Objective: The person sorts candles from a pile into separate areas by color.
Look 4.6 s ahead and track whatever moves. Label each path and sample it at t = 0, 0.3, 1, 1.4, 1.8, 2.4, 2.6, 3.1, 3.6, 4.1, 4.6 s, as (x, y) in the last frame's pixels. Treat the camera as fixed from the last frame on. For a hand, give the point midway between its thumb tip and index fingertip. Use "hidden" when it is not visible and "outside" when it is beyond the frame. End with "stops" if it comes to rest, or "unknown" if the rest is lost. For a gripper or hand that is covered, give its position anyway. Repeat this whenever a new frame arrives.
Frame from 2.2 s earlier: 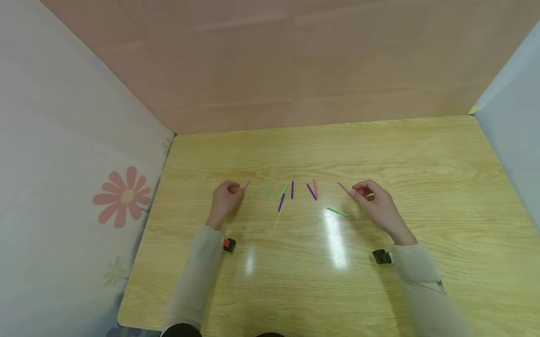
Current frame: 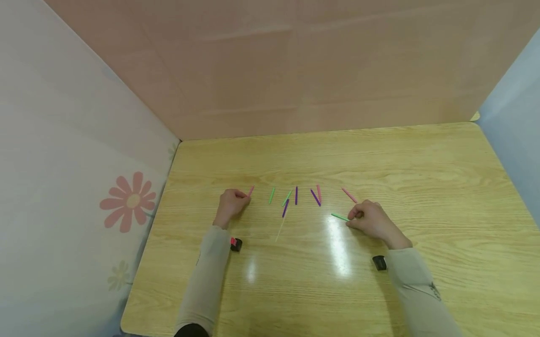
green candle: (341, 218) (341, 218) (341, 217) (341, 216) (342, 215) (345, 209) (346, 202) (346, 187) (344, 169) (343, 159) (336, 157)
right hand: (354, 224) (354, 224) (354, 225) (355, 224) (355, 223) (359, 215) (360, 210) (360, 193) (357, 173) (353, 163) (348, 160)

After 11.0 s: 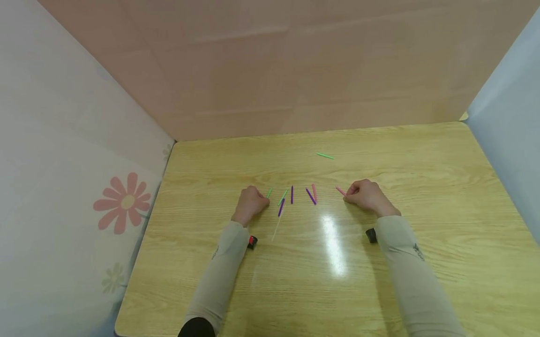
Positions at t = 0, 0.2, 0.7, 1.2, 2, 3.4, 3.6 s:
green candle: (270, 194) (270, 194) (271, 194) (270, 187) (281, 175) (300, 166) (303, 166)
left hand: (268, 207) (266, 207) (268, 206) (270, 200) (281, 183) (301, 174) (304, 175)

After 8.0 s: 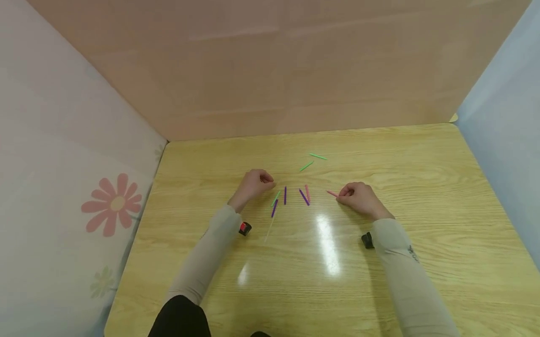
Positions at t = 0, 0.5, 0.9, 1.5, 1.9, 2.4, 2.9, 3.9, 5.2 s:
green candle: (276, 197) (276, 197) (276, 197) (276, 196) (277, 196) (279, 197) (277, 197) (278, 196) (292, 186)
left hand: (278, 184) (273, 202) (275, 207) (276, 206) (276, 206) (275, 207) (275, 208) (275, 210) (291, 197)

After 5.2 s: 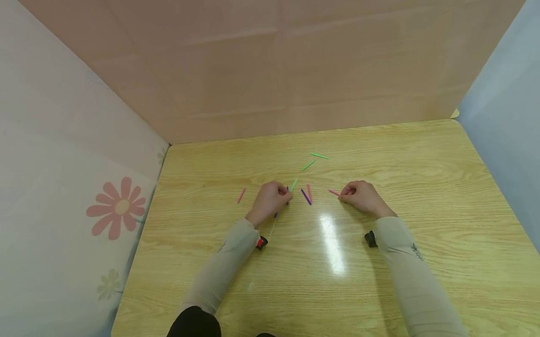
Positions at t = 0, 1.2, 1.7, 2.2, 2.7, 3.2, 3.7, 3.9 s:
green candle: (294, 185) (313, 170) (319, 169) (321, 169) stops
left hand: (293, 197) (318, 183) (323, 180) stops

